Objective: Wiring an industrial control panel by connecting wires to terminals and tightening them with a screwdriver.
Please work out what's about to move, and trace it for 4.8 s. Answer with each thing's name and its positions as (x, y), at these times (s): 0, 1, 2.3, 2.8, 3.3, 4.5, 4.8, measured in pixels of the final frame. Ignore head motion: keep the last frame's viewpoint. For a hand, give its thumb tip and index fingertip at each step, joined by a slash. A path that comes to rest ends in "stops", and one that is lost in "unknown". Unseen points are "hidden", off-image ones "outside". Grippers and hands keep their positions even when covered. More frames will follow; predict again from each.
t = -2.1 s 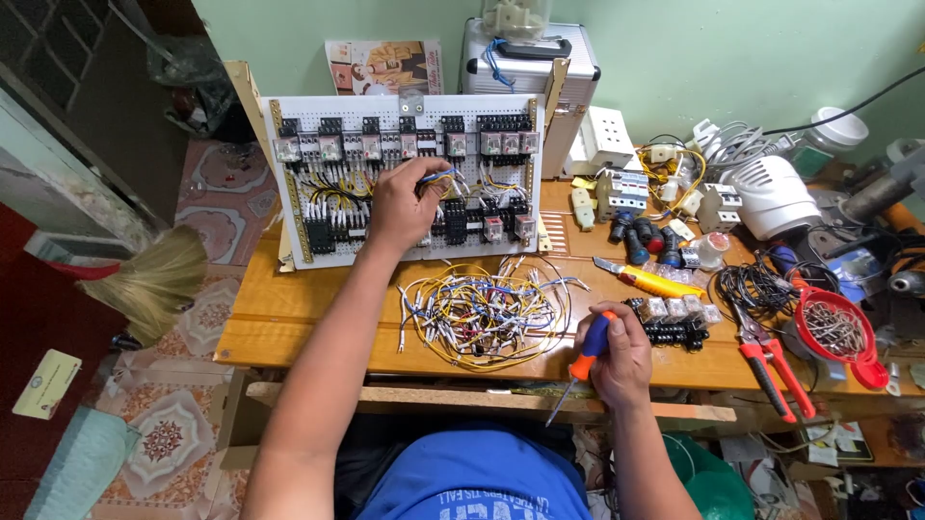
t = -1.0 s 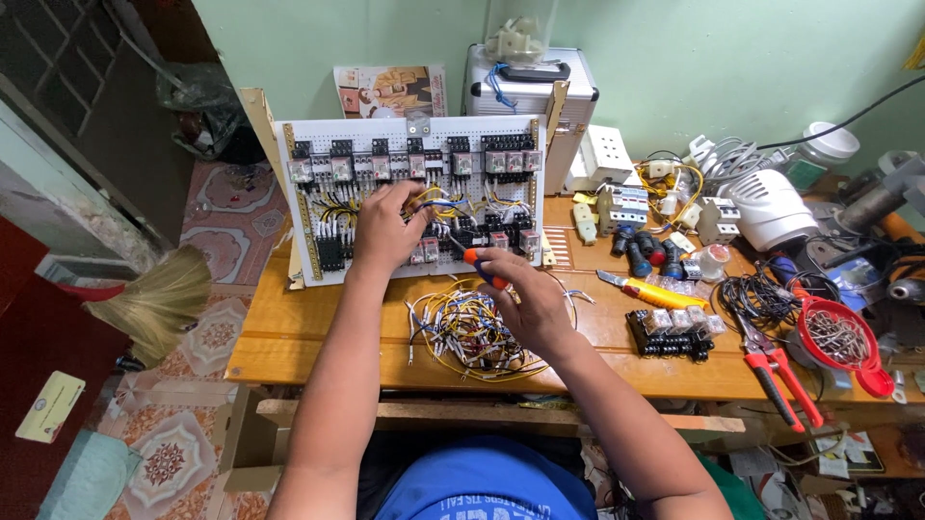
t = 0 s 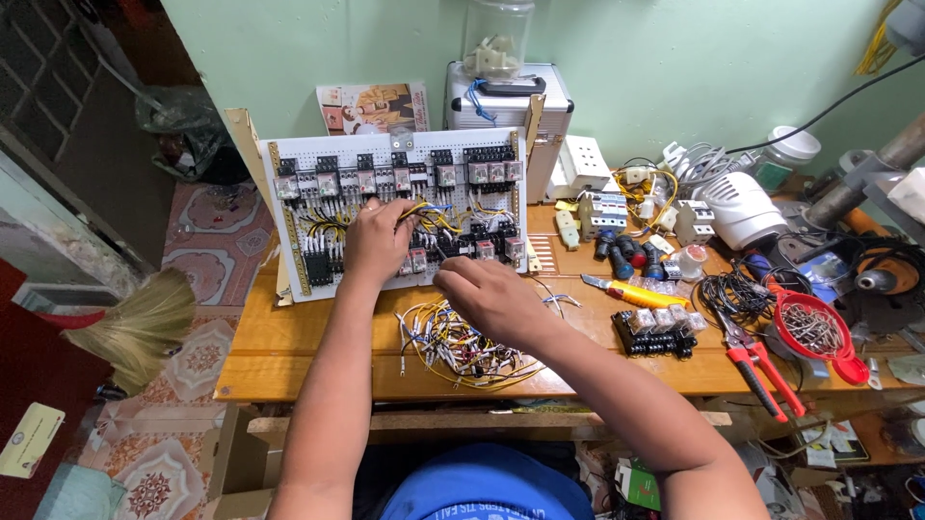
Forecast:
short blue wire with white ends: (418, 211) (417, 205) (409, 205) (389, 204) (387, 212) (358, 194) (359, 235)
left hand: (410, 221)/(413, 213) (408, 216)/(408, 217) (403, 215)/(403, 216) (389, 207)/(397, 195) (390, 209)/(398, 199) (359, 212)/(347, 188) (359, 231)/(365, 220)
right hand: (445, 287)/(439, 280) (452, 287)/(437, 280) (446, 287)/(438, 280) (447, 291)/(440, 287) (440, 298)/(432, 291) (469, 286)/(446, 268) (455, 302)/(461, 268)

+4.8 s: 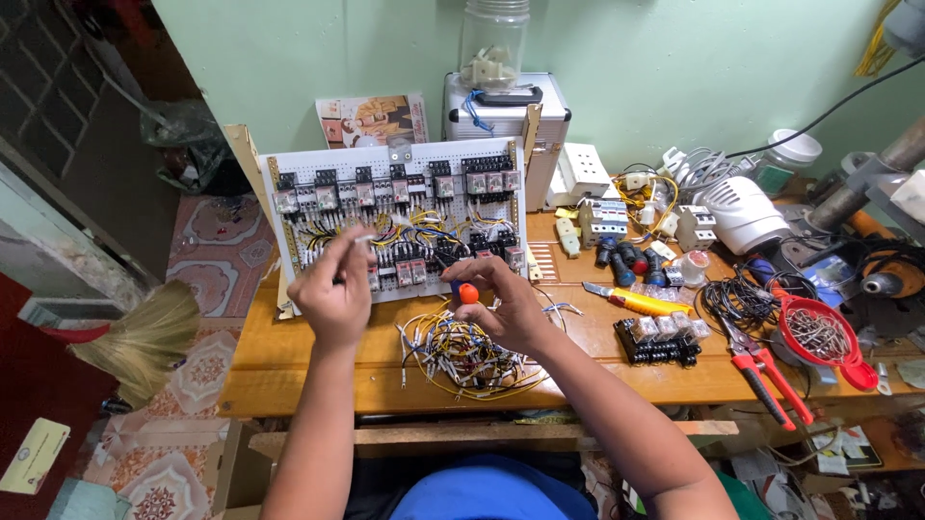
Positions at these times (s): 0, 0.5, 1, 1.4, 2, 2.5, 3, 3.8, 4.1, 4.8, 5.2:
blue and orange screwdriver: (461, 285) (455, 286) (458, 280) (452, 275) (446, 274) (443, 277) stops
short blue wire with white ends: (357, 246) (376, 328) (395, 338) (401, 343) (401, 343) (401, 343) (401, 343) hidden hidden hidden hidden
left hand: (358, 241)/(364, 231) (378, 333)/(392, 345) (396, 337)/(401, 360) (402, 342)/(380, 374) (401, 345)/(381, 375) (402, 346)/(381, 376) (403, 348)/(380, 377) (409, 326)/(390, 330) (411, 251)/(405, 245) (413, 229)/(413, 225) (425, 239)/(420, 233)
right hand: (454, 311)/(461, 277) (451, 310)/(455, 278) (457, 299)/(444, 281) (472, 290)/(442, 279) (467, 292)/(441, 278) (454, 301)/(437, 277) (457, 296)/(451, 280) (448, 300)/(453, 279) (447, 307)/(452, 284) (449, 311)/(453, 287) (447, 314)/(447, 289)

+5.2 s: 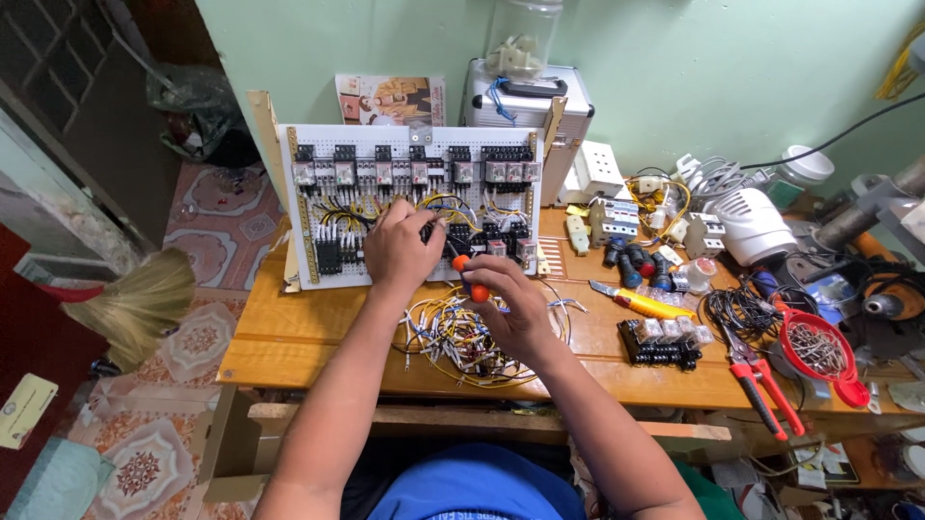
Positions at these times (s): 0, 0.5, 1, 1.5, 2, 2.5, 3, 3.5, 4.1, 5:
right hand: (463, 300)/(465, 275) (462, 299)/(464, 275) (463, 306)/(459, 286) (463, 295)/(457, 275) (447, 278)/(442, 267) (452, 273)/(441, 262) (447, 281)/(443, 250) (468, 291)/(471, 264) (470, 302)/(480, 274) (474, 311)/(456, 281)

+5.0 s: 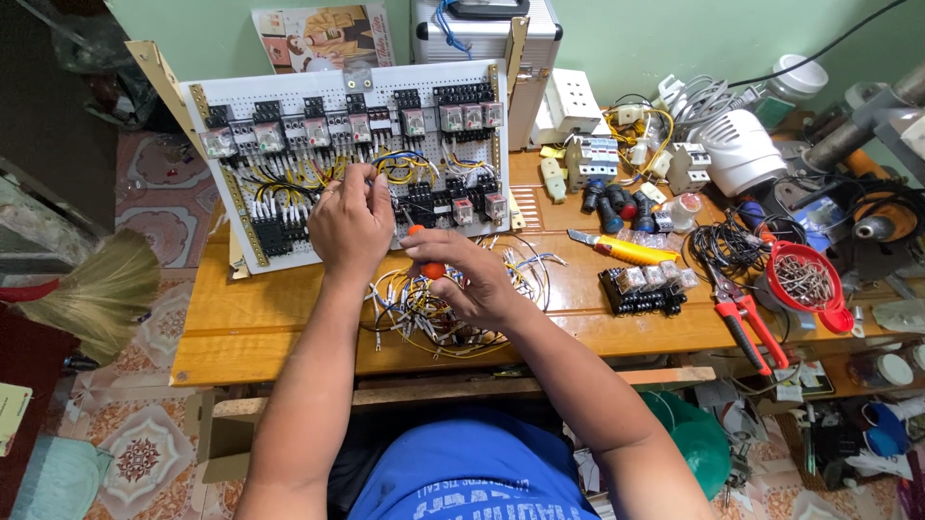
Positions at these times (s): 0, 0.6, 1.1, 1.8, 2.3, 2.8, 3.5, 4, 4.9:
blue and orange screwdriver: (421, 243) (418, 240) (423, 242) (424, 239) (414, 248) (422, 243) (415, 248) (399, 255) (386, 240)
left hand: (378, 178)/(374, 179) (372, 176)/(371, 177) (340, 170)/(351, 187) (395, 307)/(391, 310) (377, 220)/(380, 222) (379, 173)/(381, 171) (388, 176)/(383, 171) (387, 177)/(383, 175) (385, 173)/(377, 178)
right hand: (432, 287)/(410, 254) (424, 280)/(410, 245) (420, 276)/(415, 250) (420, 273)/(419, 246) (413, 288)/(412, 254) (433, 281)/(431, 247) (417, 283)/(418, 252) (406, 301)/(385, 292) (393, 259)/(373, 256)

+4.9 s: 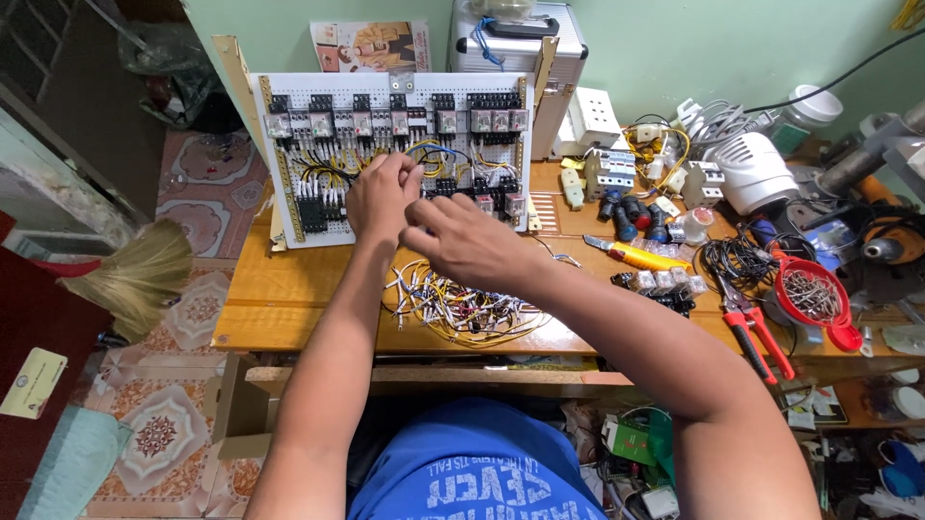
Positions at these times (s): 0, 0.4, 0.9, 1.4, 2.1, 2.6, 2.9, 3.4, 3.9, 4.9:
blue and orange screwdriver: (421, 224) (432, 219) (423, 234) (422, 239) (435, 235) (425, 236) (426, 239) (464, 232) (587, 287) (593, 286)
left hand: (421, 169)/(413, 173) (403, 157)/(403, 165) (406, 160)/(401, 171) (408, 160)/(403, 172) (407, 161)/(405, 177) (405, 160)/(405, 176) (406, 161)/(405, 177) (403, 161)/(401, 179) (462, 234)/(450, 250) unknown
right hand: (426, 242)/(409, 237) (441, 242)/(421, 230) (414, 246)/(400, 235) (424, 247)/(403, 237) (423, 265)/(419, 227) (425, 257)/(410, 232) (418, 262)/(412, 238) (486, 265)/(469, 231) (647, 291)/(621, 270) (653, 281)/(627, 269)

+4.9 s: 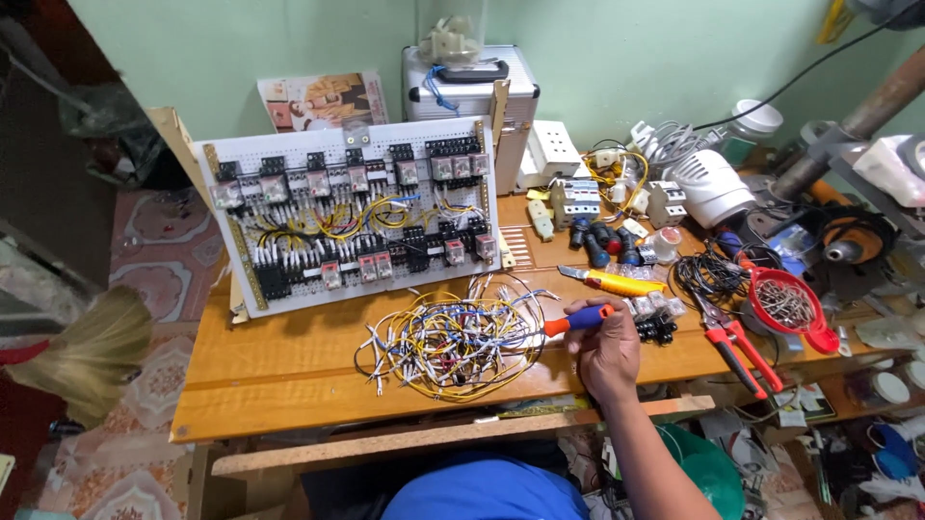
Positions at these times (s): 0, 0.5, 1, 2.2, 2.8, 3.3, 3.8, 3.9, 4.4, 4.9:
right hand: (621, 315)/(595, 303) (624, 312)/(596, 302) (616, 315)/(593, 309) (617, 315)/(592, 308) (616, 314)/(593, 308) (608, 313)/(592, 308) (613, 313)/(596, 309) (613, 313)/(595, 309) (612, 317)/(594, 313) (601, 333)/(597, 318)

